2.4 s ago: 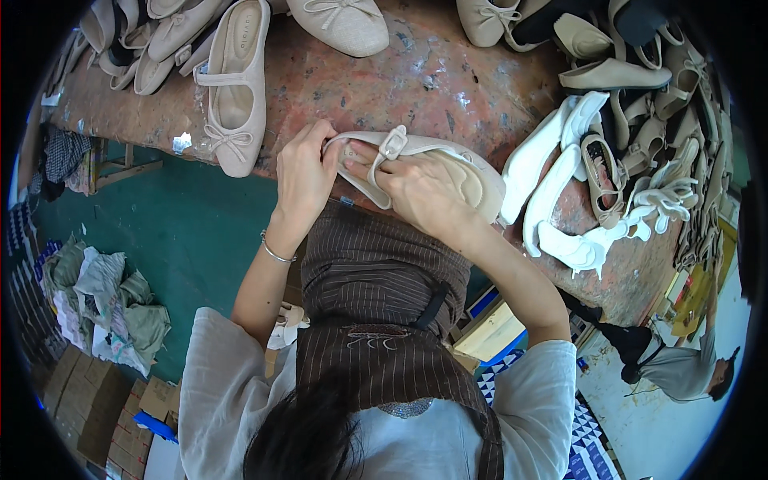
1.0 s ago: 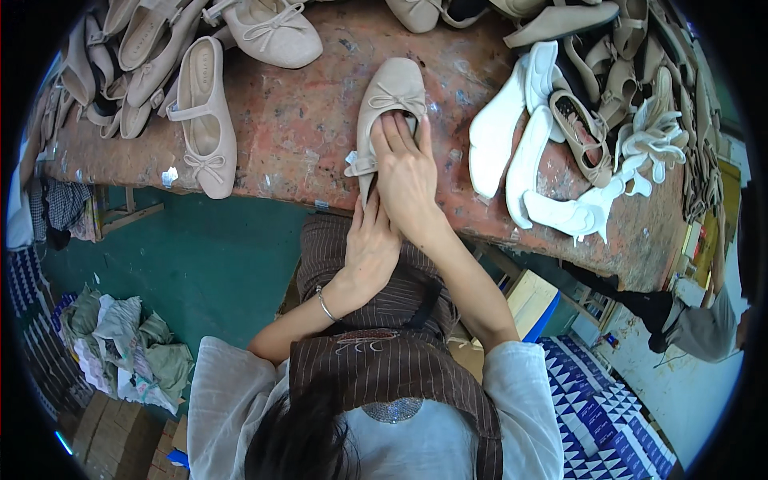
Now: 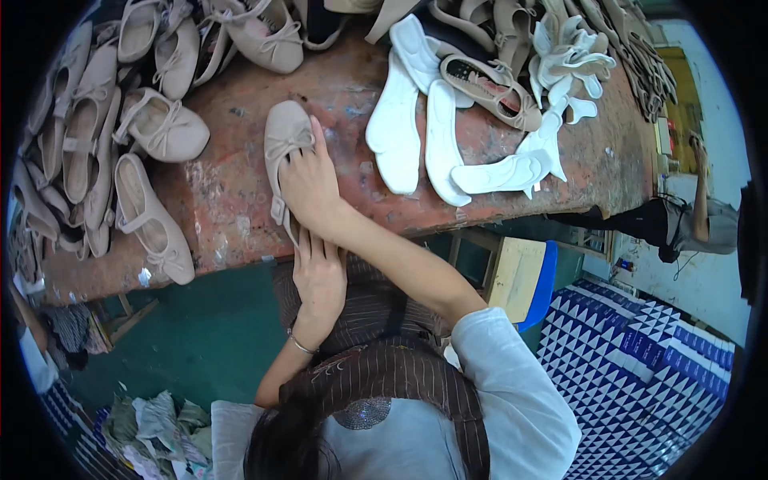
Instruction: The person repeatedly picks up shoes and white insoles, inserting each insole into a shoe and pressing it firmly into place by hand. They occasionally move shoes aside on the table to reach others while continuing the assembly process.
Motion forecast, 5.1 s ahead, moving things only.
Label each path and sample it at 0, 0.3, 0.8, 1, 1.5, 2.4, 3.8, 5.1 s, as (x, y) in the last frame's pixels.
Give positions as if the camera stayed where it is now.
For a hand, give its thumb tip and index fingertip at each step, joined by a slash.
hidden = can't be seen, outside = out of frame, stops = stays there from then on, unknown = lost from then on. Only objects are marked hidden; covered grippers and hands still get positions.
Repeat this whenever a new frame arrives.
beige bow shoe 2: hidden hidden hidden hidden hidden (302, 211) (310, 212) (316, 176)
beige bow shoe 8: (264, 30) (264, 30) (264, 30) (248, 15) (239, 70) stops
white and beige insole 2: (494, 176) (494, 176) (548, 153) (550, 172) (419, 160) (393, 195) (320, 209) (315, 176)
left hand: (340, 248)/(324, 225) (304, 228)/(291, 221) (162, 38)/outside (224, 28)/(235, 18) (283, 6)/(266, 1) (274, 252)/(278, 231) (244, 219)/(244, 218) (347, 256)/(335, 226)
right hand: (290, 174)/(295, 171) (318, 207)/(297, 194) (535, 169)/(533, 151) (565, 157)/(565, 139) (404, 154)/(411, 131) (394, 209)/(382, 176) (299, 237)/(282, 227) (324, 195)/(314, 172)

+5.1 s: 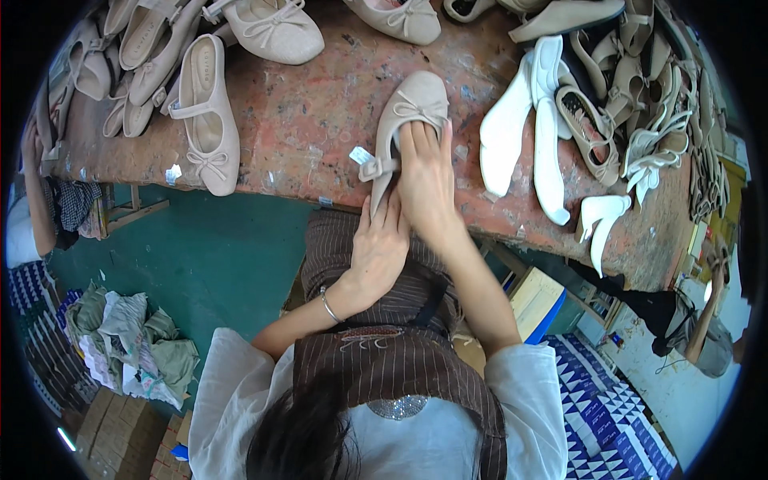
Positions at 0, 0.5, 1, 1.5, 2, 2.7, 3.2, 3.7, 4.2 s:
beige bow shoe 3: hidden hidden hidden hidden outside (400, 156) (397, 188) stops
white and beige insole 3: (547, 162) (547, 162) (547, 162) (532, 160) (447, 192) (472, 192) (416, 194) (401, 186) (419, 186)
left hand: (401, 229)/(401, 195) (401, 231)/(403, 203) (401, 212)/(398, 183) unknown
right hand: (409, 161)/(409, 134) (400, 150)/(408, 124) (391, 138)/(390, 137) (529, 172)/(550, 159) (454, 180)/(439, 156) (460, 200)/(453, 180) (408, 210)/(402, 199) (381, 195)/(371, 185) (385, 206)/(355, 191)

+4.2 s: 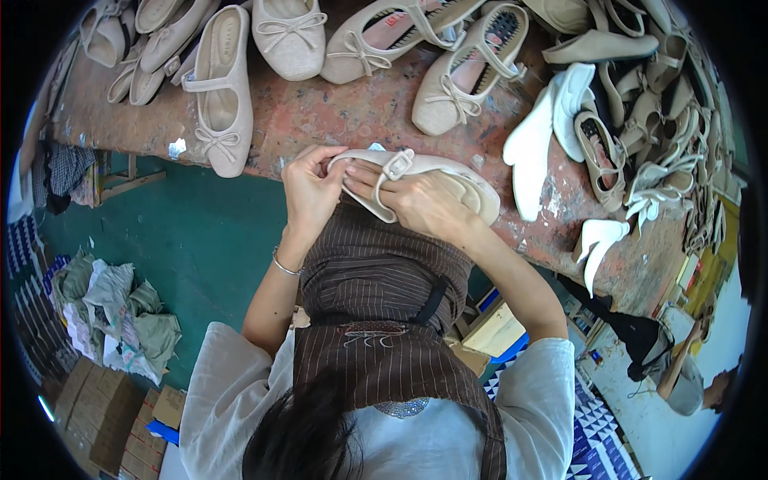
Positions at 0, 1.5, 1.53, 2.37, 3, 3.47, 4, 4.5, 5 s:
beige bow shoe 3: (410, 184) (462, 168) (463, 168) (461, 168) hidden hidden hidden hidden hidden
beige bow shoe 4: (390, 34) (390, 34) (390, 34) (390, 34) (390, 34) (403, 14) (386, 172) (416, 184) (416, 184)
white and beige insole 3: (432, 190) (458, 176) (458, 178) (469, 180) hidden hidden hidden hidden hidden
white and beige insole 4: (570, 108) (570, 108) (570, 108) (570, 108) (566, 94) (656, 152) (659, 161) (598, 179) (658, 241)
white and beige insole 6: (514, 146) (514, 146) (514, 146) (514, 146) (514, 146) (625, 139) (609, 130) (558, 167) (579, 139)
left hand: (344, 161)/(343, 150) (418, 245)/(429, 212) (419, 246)/(428, 213) (420, 248)/(429, 221) unknown
right hand: (394, 205)/(366, 186) (457, 192)/(459, 168) (455, 197)/(460, 168) (445, 195)/(461, 169) (544, 116)/(572, 107) (649, 158)/(655, 143) (655, 153)/(669, 156) (604, 162)/(602, 147) (660, 239)/(664, 231)

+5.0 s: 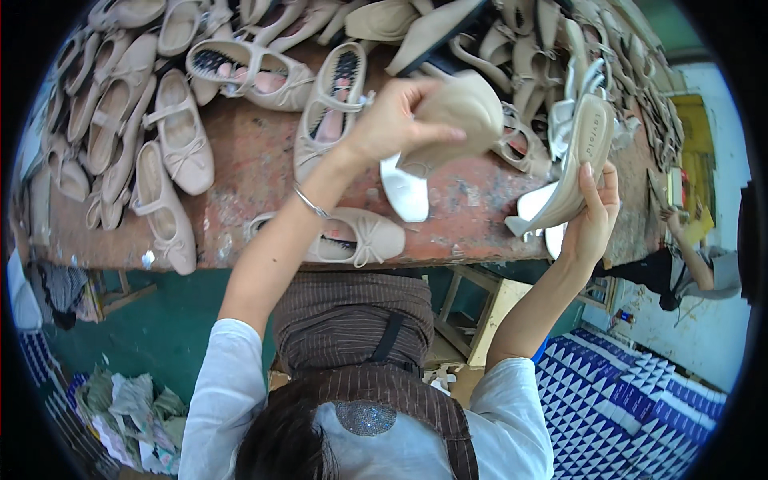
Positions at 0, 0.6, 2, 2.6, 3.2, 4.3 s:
beige bow shoe 4: (330, 236) (330, 236) (332, 236) (330, 215) (363, 206) (367, 198)
white and beige insole 4: (576, 168) (423, 208) (326, 235) (324, 218) (356, 246) hidden
white and beige insole 6: (454, 124) (420, 146) stops
left hand: (463, 134)/(462, 108) (247, 223)/(236, 205) (273, 222)/(269, 221) (270, 233)/(266, 239) (370, 292)/(365, 258) (366, 279)/(362, 249)
right hand: (584, 165)/(587, 155) (430, 226)/(429, 190) (317, 250)/(293, 234) (346, 235)/(334, 216) (365, 266)/(360, 246) (364, 204)/(369, 185)

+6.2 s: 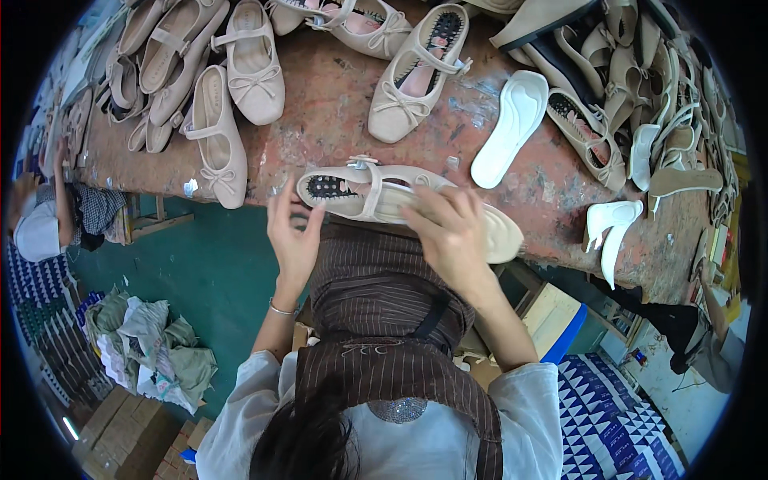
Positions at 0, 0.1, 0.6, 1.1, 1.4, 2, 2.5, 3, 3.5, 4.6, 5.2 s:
beige bow shoe 6: (378, 194) (382, 196) (379, 194) (388, 202) (385, 196) (433, 166) (435, 160) (433, 156) (419, 149) hidden hidden
white and beige insole 5: (450, 218) (412, 206) (389, 195) (400, 202) (390, 196) (431, 203) (439, 166) hidden hidden hidden hidden
white and beige insole 6: (510, 127) (510, 127) (510, 127) (510, 127) (510, 127) (510, 127) (510, 127) (510, 127) (510, 127) (548, 222) (431, 196)
left hand: (320, 206)/(300, 179) (326, 196)/(304, 171) (333, 192)/(315, 171) (324, 188)/(322, 188) (319, 181)/(316, 184) (421, 262)/(424, 226) (413, 248)/(418, 216) (413, 250)/(417, 220) (376, 210)/(365, 206) (449, 237)/(464, 205) (369, 189)/(349, 158)
right hand: (423, 226)/(412, 209) (391, 217)/(379, 205) (358, 197)/(353, 194) (372, 223)/(337, 202) (388, 218)/(376, 198) (430, 233)/(428, 201) (425, 195)/(438, 160) (424, 167)/(429, 148) (494, 165)/(481, 134) (548, 219)/(541, 203) (417, 204)/(408, 188)

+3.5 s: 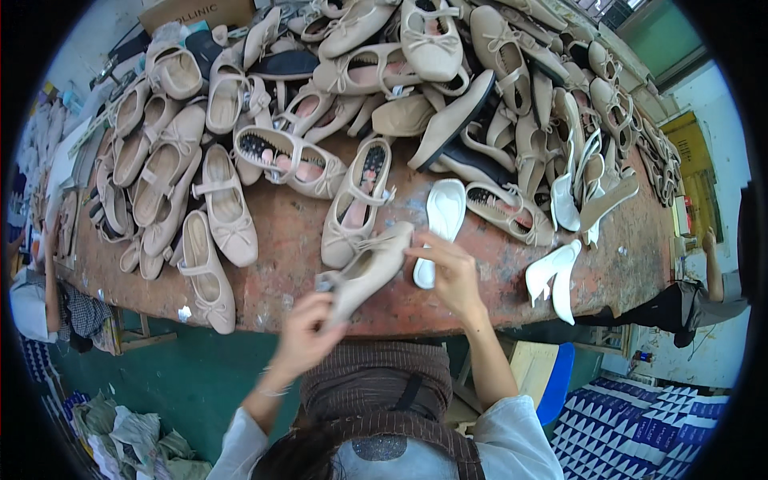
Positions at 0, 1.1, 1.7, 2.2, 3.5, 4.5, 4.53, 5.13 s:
beige bow shoe 7: hidden (375, 300) (374, 305) (372, 304) (399, 274) (402, 269) stops
white and beige insole 6: (440, 228) (485, 297) (384, 305) (377, 306) (405, 268) hidden hidden hidden
left hand: (342, 326)/(333, 324) (407, 333)/(412, 306) (335, 309)/(313, 285) (331, 298)/(318, 287) (405, 346)/(398, 304) (396, 344)/(398, 319) (396, 343)/(398, 318) (387, 339)/(394, 312)
right hand: (429, 267)/(412, 247) (485, 295)/(478, 282) (375, 314)/(365, 302) (364, 316)/(355, 301) (407, 264)/(451, 223) (397, 274)/(399, 254) (397, 275)/(399, 255) (392, 271)/(397, 259)

